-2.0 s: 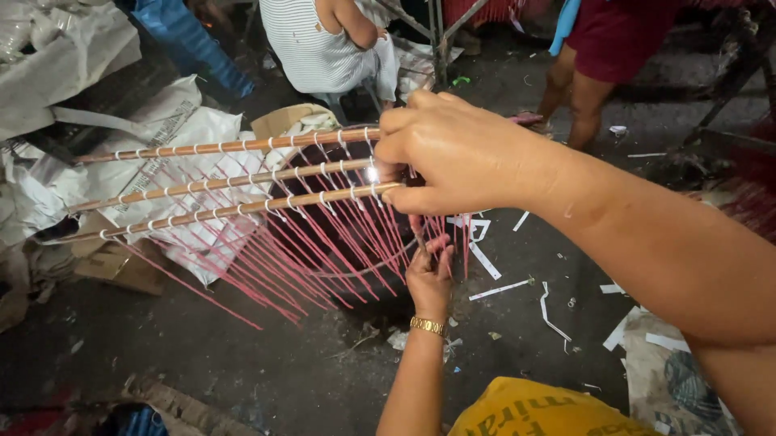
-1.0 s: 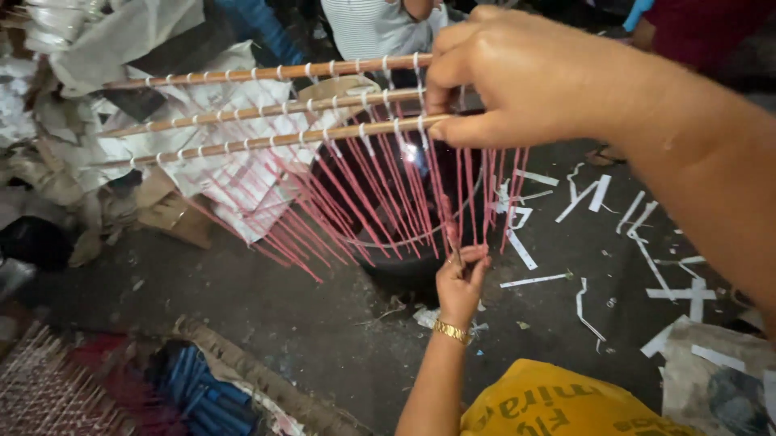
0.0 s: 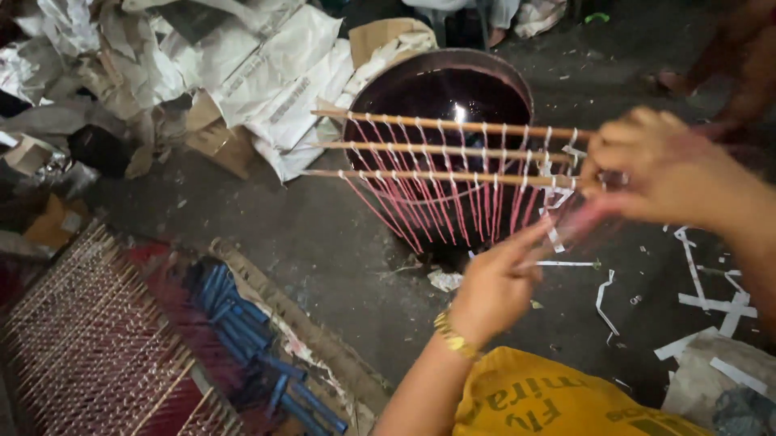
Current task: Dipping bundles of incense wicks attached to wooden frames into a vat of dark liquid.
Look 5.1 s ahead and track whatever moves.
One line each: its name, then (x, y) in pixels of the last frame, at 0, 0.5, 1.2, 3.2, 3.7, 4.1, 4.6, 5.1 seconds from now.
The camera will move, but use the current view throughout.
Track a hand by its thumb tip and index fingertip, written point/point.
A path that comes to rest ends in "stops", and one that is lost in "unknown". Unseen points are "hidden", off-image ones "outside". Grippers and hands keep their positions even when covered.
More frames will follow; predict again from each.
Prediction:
bundle of three brown wooden rods with red wicks: (497, 157) (533, 204) (546, 194) (462, 51) (438, 91) (441, 109) (446, 126) (448, 96)
red-coated stick: (600, 208) (707, 158) (501, 123) (314, 164) (386, 277) (396, 302) (404, 313) (393, 315)
left hand: (532, 266)/(551, 224) (575, 254)/(582, 203) (477, 216)/(478, 186) (339, 188)/(342, 181) (403, 307)/(405, 299) (419, 332)/(419, 324) (430, 335)/(429, 330) (414, 336)/(416, 334)
right hand: (589, 217)/(598, 194) (617, 254)/(617, 230) (637, 215)/(644, 204) (533, 72)/(532, 56) (487, 108)/(488, 101) (490, 125)/(491, 118) (483, 139)/(485, 136) (491, 100)/(493, 99)

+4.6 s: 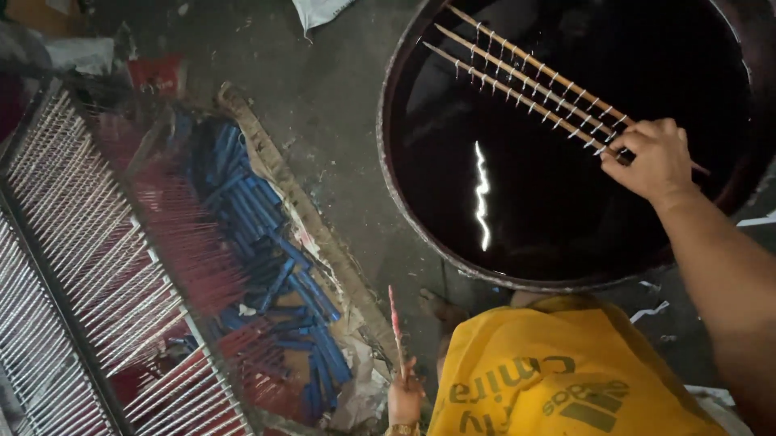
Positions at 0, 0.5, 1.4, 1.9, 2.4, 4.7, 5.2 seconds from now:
bundle of three brown wooden rods with red wicks: (558, 99) (589, 75) outside (574, 79) (555, 101) hidden hidden
red-coated stick: (396, 331) (385, 322) (400, 311) (398, 308) (414, 322) (328, 204) (315, 382)
left hand: (413, 376)/(416, 360) (398, 361)/(403, 349) (398, 347)/(402, 330) (392, 351)/(397, 334) (410, 365)/(411, 348) (361, 305)/(354, 273) outside/(329, 417)
right hand: (604, 155)/(612, 149) (665, 128)/(669, 126) outside (651, 159)/(663, 151) (620, 165)/(623, 158) unknown

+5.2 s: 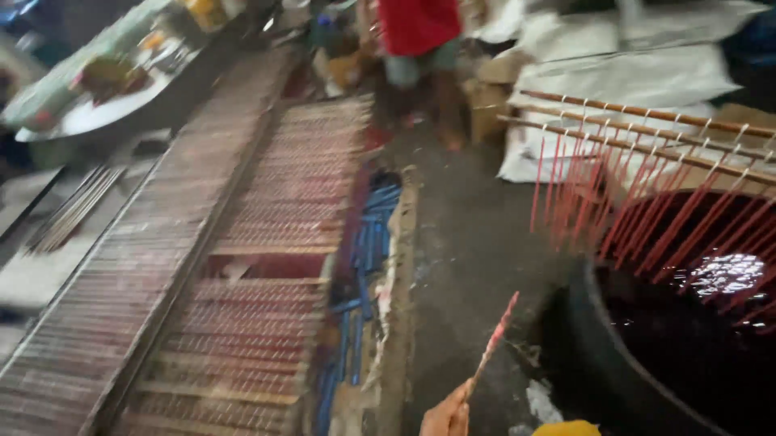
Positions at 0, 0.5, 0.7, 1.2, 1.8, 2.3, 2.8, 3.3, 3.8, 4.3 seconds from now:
bundle of three brown wooden rods with red wicks: hidden (399, 166) (334, 179) (256, 187) (249, 225) (250, 239) (272, 271) (279, 277) (280, 279) (288, 281)
red-coated stick: (495, 339) outside outside (181, 391) (180, 402) (198, 402) (230, 383) (237, 389) (235, 389) (229, 383)
left hand: (466, 400)/(472, 384) outside outside (223, 418)/(206, 409) outside/(198, 419) (222, 435)/(219, 417) (249, 413)/(265, 404) (255, 413)/(259, 404) (253, 414)/(258, 405) (251, 406)/(249, 396)

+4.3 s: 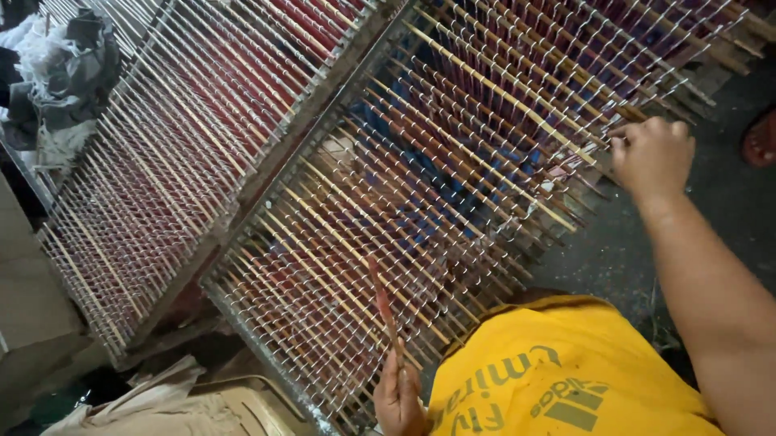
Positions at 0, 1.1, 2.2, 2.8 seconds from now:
bundle of two pale rods and one brown rod with red wicks: (527, 91) (527, 91) (527, 91) (507, 92)
left hand: (405, 369)/(404, 342) (408, 374)/(403, 344) (401, 368)/(396, 341) (392, 371)/(387, 343)
right hand: (618, 140)/(618, 136) (615, 143)/(608, 131) (581, 154)/(574, 140) (551, 143)/(566, 144)

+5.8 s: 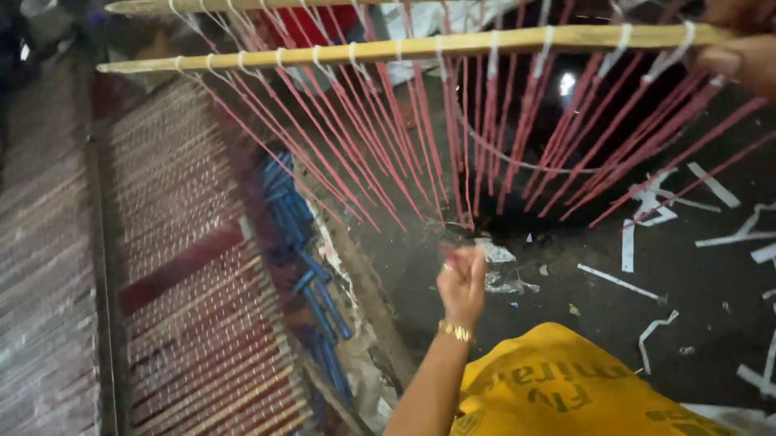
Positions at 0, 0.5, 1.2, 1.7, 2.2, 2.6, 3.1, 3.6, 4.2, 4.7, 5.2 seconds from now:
red-coated stick: (452, 259) (468, 170) (477, 152) (501, 185) (517, 192) (486, 249) (679, 181) (673, 183) (681, 179) (611, 148) (581, 134)
bundle of two pale rods and one brown rod with red wicks: (485, 42) (463, 25) (443, 8) outside (502, 5) (535, 37) (526, 190) (524, 195) (528, 198) (533, 201) (525, 198)
left hand: (480, 256)/(476, 275) (497, 179)/(492, 158) (515, 180)/(513, 171) (519, 203)/(518, 197) (510, 214)/(512, 223) (489, 256)/(491, 270) (525, 245)/(559, 198) (520, 240)/(555, 201) (544, 220)/(553, 212) (507, 219)/(530, 190) (493, 219)/(513, 180)
right hand: (693, 59)/(693, 76) (622, 84)/(636, 52) (593, 75)/(605, 52) (614, 75)/(635, 48) (639, 77)/(654, 51) (630, 129)/(646, 104) (580, 248)/(587, 232) (575, 256)/(588, 238) (574, 257)/(582, 237) (571, 255)/(585, 243) (578, 258)/(592, 246)

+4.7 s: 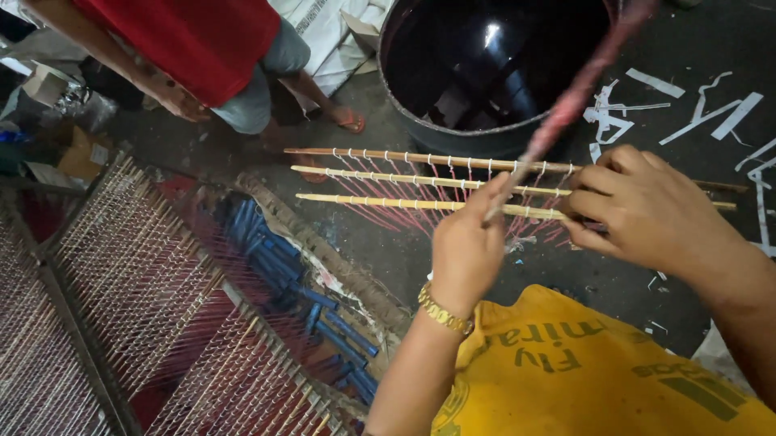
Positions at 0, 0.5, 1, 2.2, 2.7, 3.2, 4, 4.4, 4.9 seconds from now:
red-coated stick: (567, 109) (531, 103) (460, 107) (422, 89) (406, 116) (360, 217) (441, 254) (470, 233) (470, 251)
bundle of two pale rods and one brown rod with red wicks: (509, 190) (502, 188) (495, 184) (594, 153) (591, 87) (551, 56) (487, 6) (493, 33) (491, 49)
left hand: (490, 214)/(501, 177) (475, 217)/(480, 171) (432, 209)/(436, 177) (430, 190)/(434, 150) (446, 163)/(441, 133) (383, 247)/(383, 232) (467, 288)/(462, 273) (487, 260)/(487, 247) (487, 270)/(488, 262)
right hand: (566, 225)/(575, 208) (573, 225)/(582, 208) (579, 216)/(582, 206) unknown

